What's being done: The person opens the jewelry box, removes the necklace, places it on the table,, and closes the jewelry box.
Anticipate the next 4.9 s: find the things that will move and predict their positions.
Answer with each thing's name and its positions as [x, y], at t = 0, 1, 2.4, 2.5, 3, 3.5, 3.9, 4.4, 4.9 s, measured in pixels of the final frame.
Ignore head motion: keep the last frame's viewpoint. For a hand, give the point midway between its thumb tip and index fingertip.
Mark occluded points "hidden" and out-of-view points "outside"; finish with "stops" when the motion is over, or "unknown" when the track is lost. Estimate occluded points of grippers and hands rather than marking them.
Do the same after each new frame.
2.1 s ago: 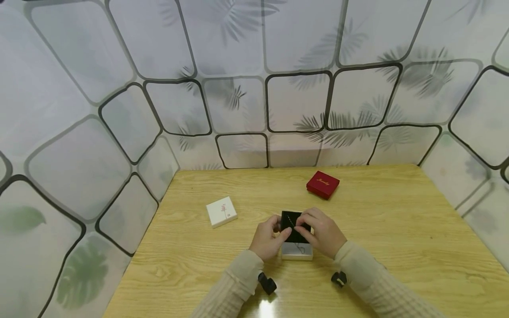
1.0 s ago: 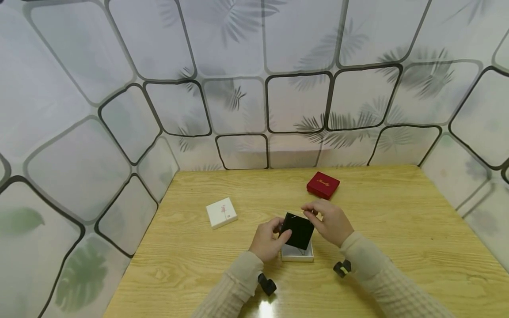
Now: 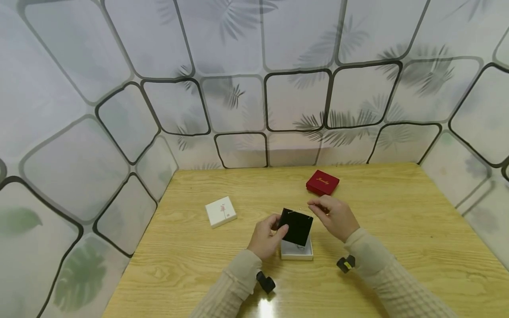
thin silver necklace: [302, 208] [303, 207] [309, 208] [310, 208] [313, 206] [319, 206] [322, 210] stops
black square foam insert: [295, 227] [295, 228] [295, 241] [295, 242] [294, 240] [295, 234] [294, 234] [294, 233] [294, 237]
right hand: [309, 206] [311, 203] [316, 198] [317, 197] [318, 196] [324, 193] [329, 191] [332, 186] [330, 191]

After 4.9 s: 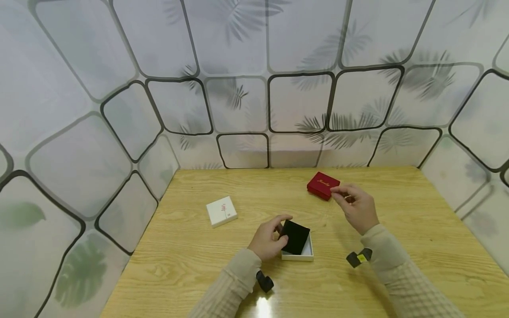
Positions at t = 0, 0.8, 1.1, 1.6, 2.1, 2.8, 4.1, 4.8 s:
thin silver necklace: [327, 213] [325, 213] [327, 213] [326, 213] [317, 209] [294, 187] [264, 169] [263, 170]
black square foam insert: [295, 238] [292, 239] [292, 244] [285, 246] [276, 248] [271, 250] stops
white jewelry box base: [301, 252] [301, 252] [307, 251] [301, 256] [291, 259] [285, 261] [284, 250] [283, 245]
left hand: [290, 226] [294, 236] [295, 242] [288, 245] [279, 246] [274, 248] stops
right hand: [331, 192] [330, 192] [330, 192] [329, 191] [321, 183] [292, 158] [260, 142] [260, 142]

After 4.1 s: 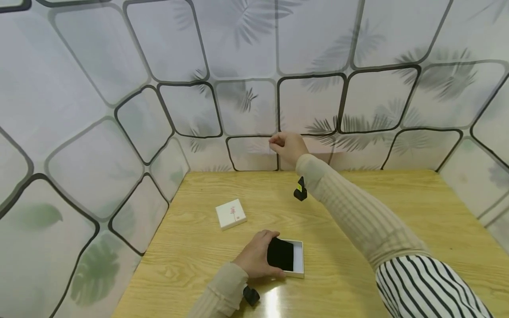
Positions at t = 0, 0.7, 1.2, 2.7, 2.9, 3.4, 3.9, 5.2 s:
thin silver necklace: [273, 172] [272, 172] [267, 187] [267, 207] [267, 213] stops
black square foam insert: [280, 254] [280, 254] [279, 254] [280, 255] [281, 254] [282, 255] [291, 254] [294, 252]
white jewelry box base: [293, 259] [293, 258] [293, 259] [294, 260] [295, 259] [296, 259] [304, 257] [306, 256]
left hand: [283, 252] [282, 251] [282, 251] [282, 253] [283, 253] [284, 253] [293, 253] [294, 249]
right hand: [269, 144] [269, 145] [265, 171] [263, 230] [266, 221] [302, 234] [309, 249] [309, 254]

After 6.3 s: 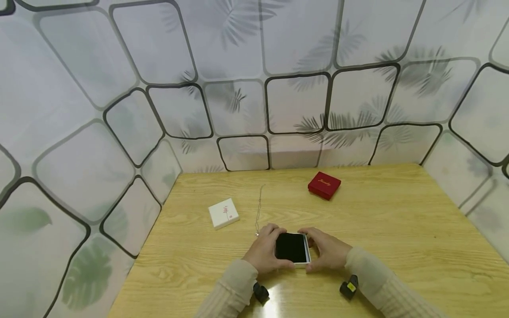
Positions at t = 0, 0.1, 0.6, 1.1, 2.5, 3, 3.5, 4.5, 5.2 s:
left hand: [291, 247] [291, 247] [293, 246] [293, 247] [292, 246] [290, 242] [283, 241] [280, 238] [241, 225]

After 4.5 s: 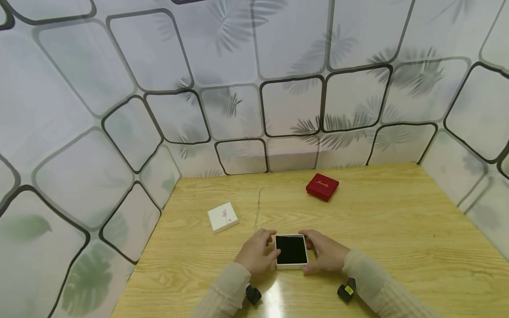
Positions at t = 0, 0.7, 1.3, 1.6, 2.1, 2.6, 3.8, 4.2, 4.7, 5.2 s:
white box lid with pink flower: [223, 217] [223, 217] [223, 217] [225, 217] [223, 218] [222, 219] [236, 218] [242, 219] [252, 221] [266, 231]
left hand: [278, 240] [239, 227] [225, 220] [222, 220] [219, 220] [218, 222] [231, 220] [237, 220] [247, 223] [260, 231]

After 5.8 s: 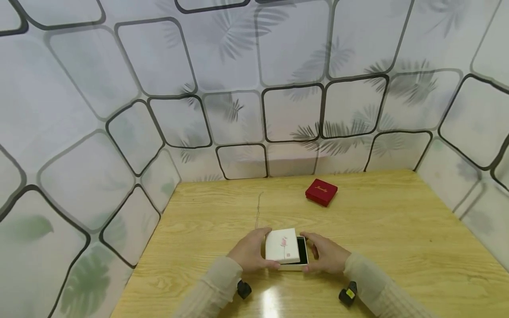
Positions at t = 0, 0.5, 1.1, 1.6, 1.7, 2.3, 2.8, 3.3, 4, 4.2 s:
white jewelry box base: [297, 263] [293, 269] stops
left hand: [276, 246] [281, 250] [284, 251] [284, 251] [284, 251] [283, 253] [283, 254] [283, 254] [279, 252] [278, 249]

